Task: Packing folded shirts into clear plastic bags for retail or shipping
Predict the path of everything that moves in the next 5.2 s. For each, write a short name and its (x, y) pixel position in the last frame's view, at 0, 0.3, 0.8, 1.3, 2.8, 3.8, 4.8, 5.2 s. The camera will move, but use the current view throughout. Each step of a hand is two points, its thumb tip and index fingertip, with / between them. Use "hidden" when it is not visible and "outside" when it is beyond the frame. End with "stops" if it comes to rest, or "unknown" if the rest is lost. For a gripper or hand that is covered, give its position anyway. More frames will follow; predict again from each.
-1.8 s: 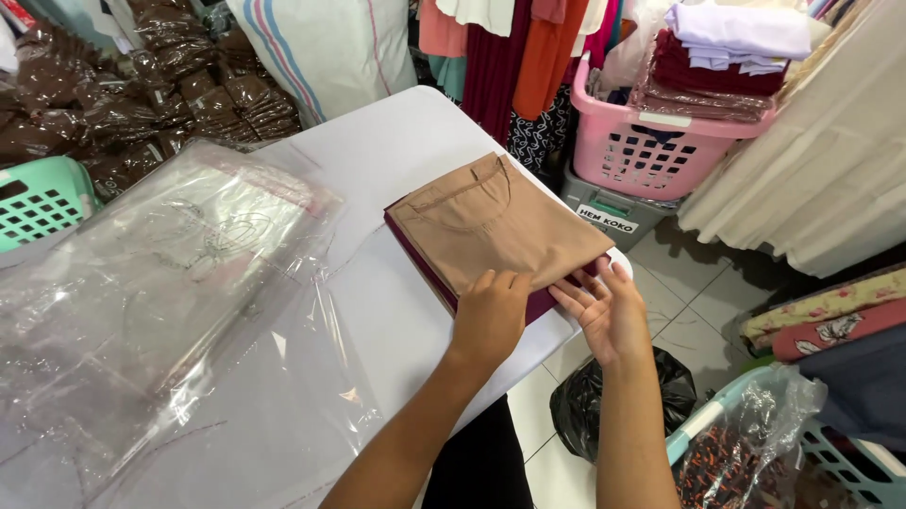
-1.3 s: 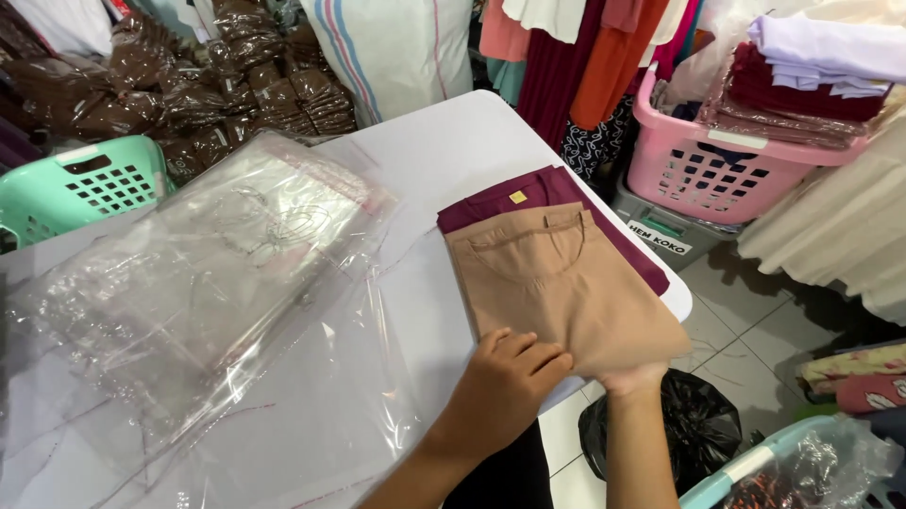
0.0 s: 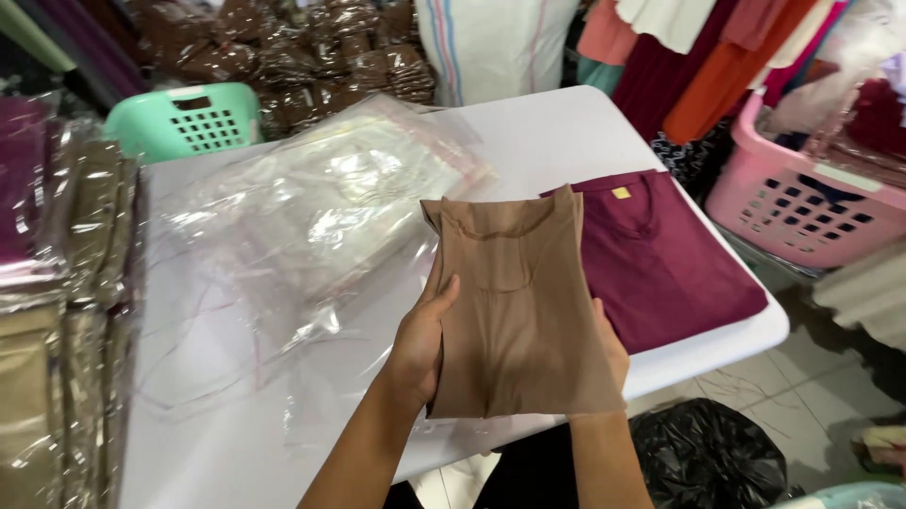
tan folded shirt: (515, 308) (446, 315) (413, 329) (492, 299) (490, 382) (468, 371) (443, 331) (433, 316)
clear plastic bag: (375, 361) (375, 361) (375, 361) (375, 361) (440, 323) (442, 302) (461, 305) (462, 306)
left hand: (454, 276)/(439, 255) (425, 293)/(409, 254) (383, 311)/(411, 271) (387, 328)/(436, 285) (429, 282)/(435, 283) (415, 364)/(431, 336) (411, 357)/(401, 315) (430, 386)/(430, 343)
right hand: (604, 322)/(586, 314) (482, 315)/(454, 269) (405, 368)/(410, 288) (506, 295)/(502, 276) (536, 395)/(492, 364) (474, 353)/(464, 326) (452, 348)/(450, 310) (434, 335)/(426, 285)

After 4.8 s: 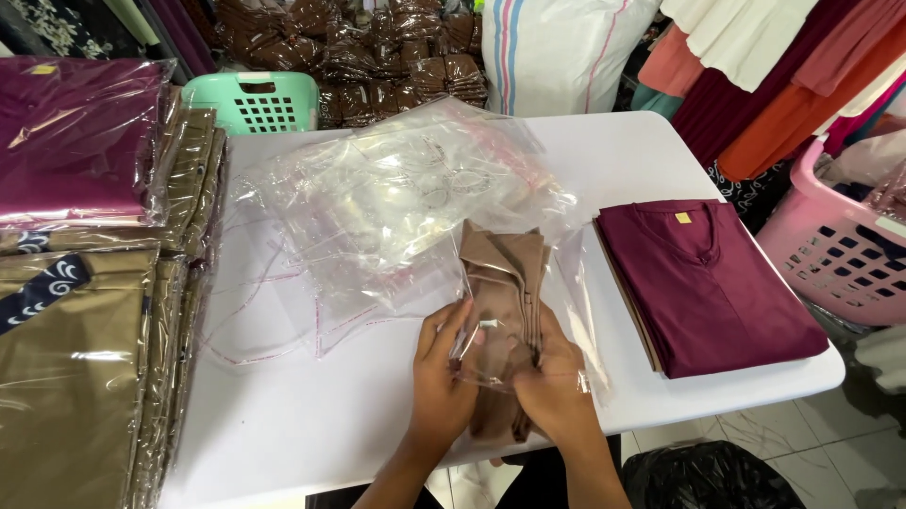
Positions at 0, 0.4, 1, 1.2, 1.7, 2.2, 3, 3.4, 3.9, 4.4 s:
tan folded shirt: (501, 325) (499, 308) (477, 295) (479, 283) (490, 275) (496, 301) (502, 317) (505, 328) (508, 337) (495, 329)
clear plastic bag: (517, 304) (521, 304) (497, 300) (507, 297) (511, 316) (513, 334) (524, 334) (516, 347) (511, 350) (495, 344)
left hand: (474, 345)/(469, 303) (494, 373)/(497, 333) (448, 394)/(482, 333) (467, 378)/(476, 333) (463, 381)/(444, 333) (464, 396)/(469, 374) (481, 405)/(484, 399) (464, 410)/(468, 402) (483, 421)/(484, 412) (456, 418)/(442, 400)
right hand: (511, 342)/(511, 306) (502, 325)/(496, 277) (491, 299)/(478, 248) (491, 283)/(487, 244) (508, 280)/(508, 258) (515, 277)/(528, 249) (546, 315)/(540, 272) (543, 336)/(525, 312) (510, 361)/(500, 349) (449, 334)/(437, 307)

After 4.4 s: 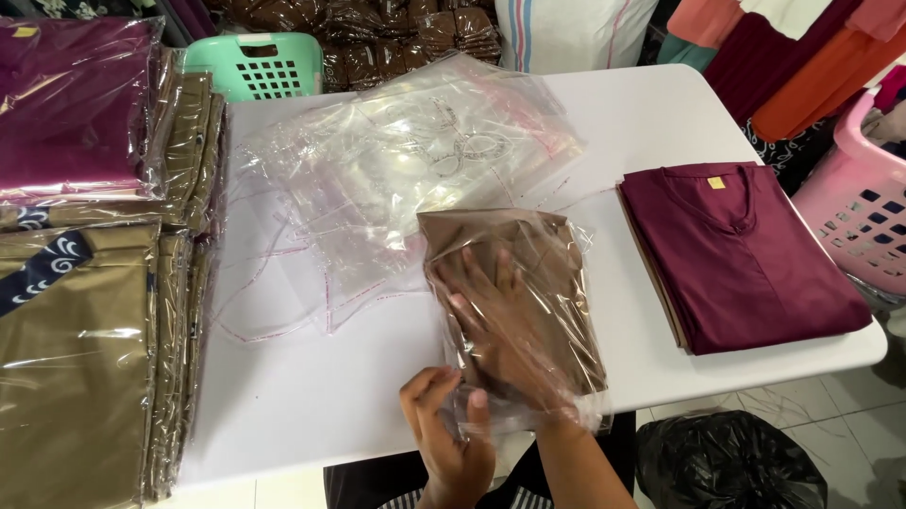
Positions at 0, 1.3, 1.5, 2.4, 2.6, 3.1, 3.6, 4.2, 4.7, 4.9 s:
left hand: (471, 396)/(457, 378) (456, 392)/(473, 379) (466, 395)/(480, 383) (425, 225)/(405, 222) (422, 229)/(419, 230) (405, 226)/(403, 221) (402, 229)/(399, 220) (405, 242)/(406, 216) (392, 232)/(393, 208) (411, 225)/(391, 197)
right hand: (463, 309)/(451, 281) (450, 283)/(448, 233) (488, 291)/(512, 245) (497, 300)/(528, 247) (500, 304)/(522, 272) (488, 282)/(503, 236) (503, 295)/(531, 254) (513, 369)/(507, 310) (504, 507)/(475, 435) outside/(494, 457)

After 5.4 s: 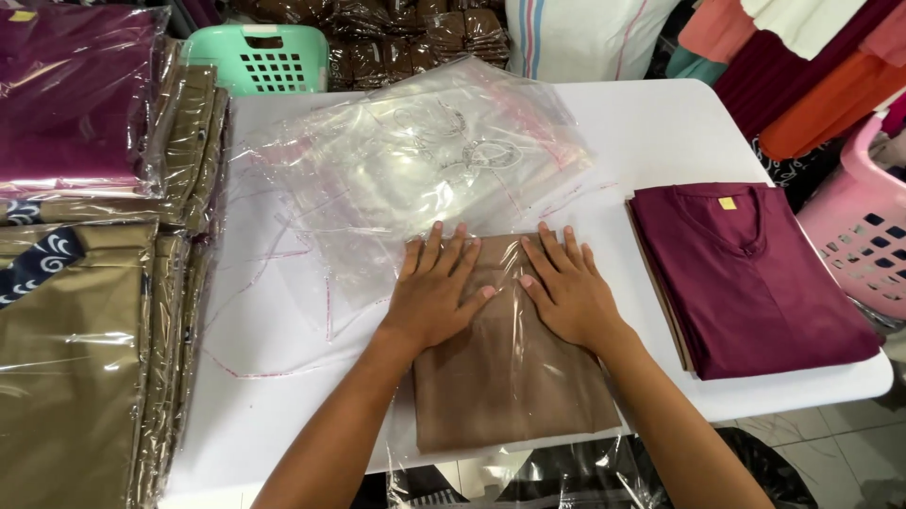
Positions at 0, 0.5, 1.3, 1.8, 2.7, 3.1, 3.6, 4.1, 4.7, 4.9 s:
tan folded shirt: (510, 344) (495, 313) (492, 311) (496, 317) (534, 288) (501, 331) (479, 332) stops
clear plastic bag: (511, 359) (499, 329) (492, 327) (496, 333) (536, 269) (501, 319) (478, 323) stops
left hand: (495, 293)/(477, 243) (474, 249)/(461, 205) (395, 259)/(394, 237) (400, 369)/(416, 361) (359, 253)/(384, 255) (364, 240)/(394, 241) (398, 244)/(383, 231) (381, 230)/(374, 220) (525, 196)/(526, 191) (548, 187)/(547, 191)
right hand: (522, 278)/(523, 243) (515, 246)/(523, 212) (582, 272)/(556, 251) (595, 342)/(572, 340) (682, 239)/(670, 234) (631, 259)/(618, 252) (551, 234)/(562, 243) (537, 203)/(540, 192) (541, 195)/(540, 187) (544, 196)/(542, 186)

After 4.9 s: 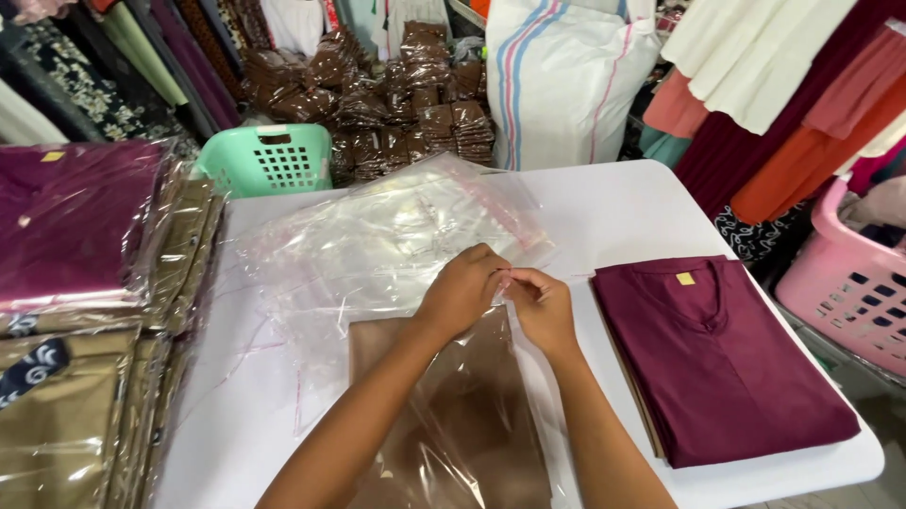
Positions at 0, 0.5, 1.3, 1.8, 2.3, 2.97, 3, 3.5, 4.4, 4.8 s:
left hand: (503, 276)/(504, 280) (509, 272)/(498, 275) (438, 232)/(445, 228) (429, 249)/(432, 249) (393, 270)/(392, 266) (263, 249)/(258, 253) (265, 254)/(260, 258) (262, 285)/(254, 236) (367, 296)/(365, 293) (348, 283)/(360, 305)
right hand: (505, 282)/(501, 273) (510, 285)/(503, 278) (519, 276)/(517, 271) (519, 274)/(520, 272) (518, 274)/(518, 272) (520, 276)/(521, 274) (520, 276)/(521, 273) (517, 281)/(521, 274) (517, 296)/(522, 287) (520, 300)/(518, 297)

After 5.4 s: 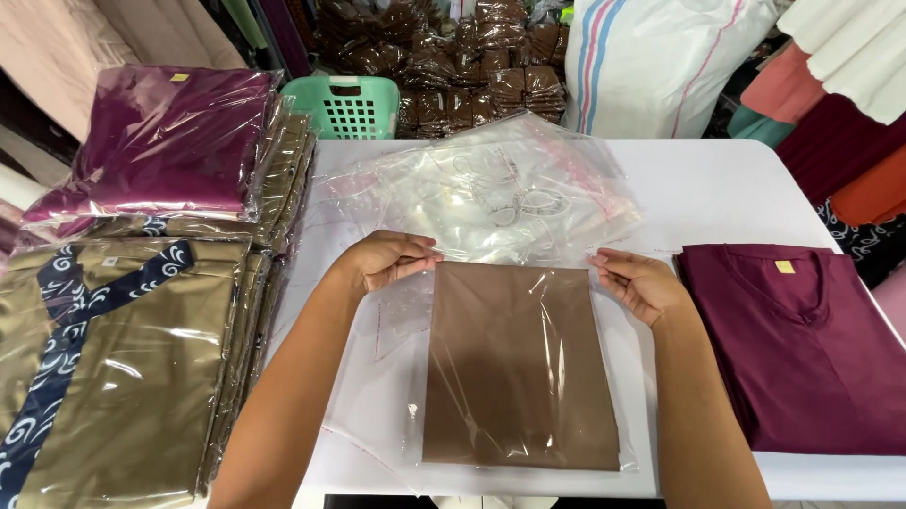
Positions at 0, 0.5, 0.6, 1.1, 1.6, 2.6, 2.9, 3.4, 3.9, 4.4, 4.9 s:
tan folded shirt: (517, 363) (517, 363) (517, 363) (517, 363) (517, 363) (517, 363) (518, 366) (543, 257) (520, 359) stops
clear plastic bag: (517, 363) (516, 364) (515, 363) (513, 362) (515, 365) (516, 367) (518, 366) (543, 257) (520, 359) stops
left hand: (430, 249)/(435, 245) (421, 268)/(424, 247) (421, 272)/(425, 248) (420, 275)/(422, 258) (418, 263)/(421, 255) (487, 303)/(468, 265) (456, 326)/(427, 305) (450, 264)/(428, 244) (394, 356)/(445, 348) (519, 331)/(510, 288) (513, 328)/(501, 287)
right hand: (602, 262)/(599, 253) (607, 275)/(601, 255) (605, 277)/(600, 255) (598, 287)/(597, 265) (587, 284)/(587, 261) (548, 303)/(551, 275) (578, 338)/(611, 311) (644, 274)/(658, 257) (642, 389)/(589, 364) (527, 336)/(527, 297) (548, 332)/(560, 285)

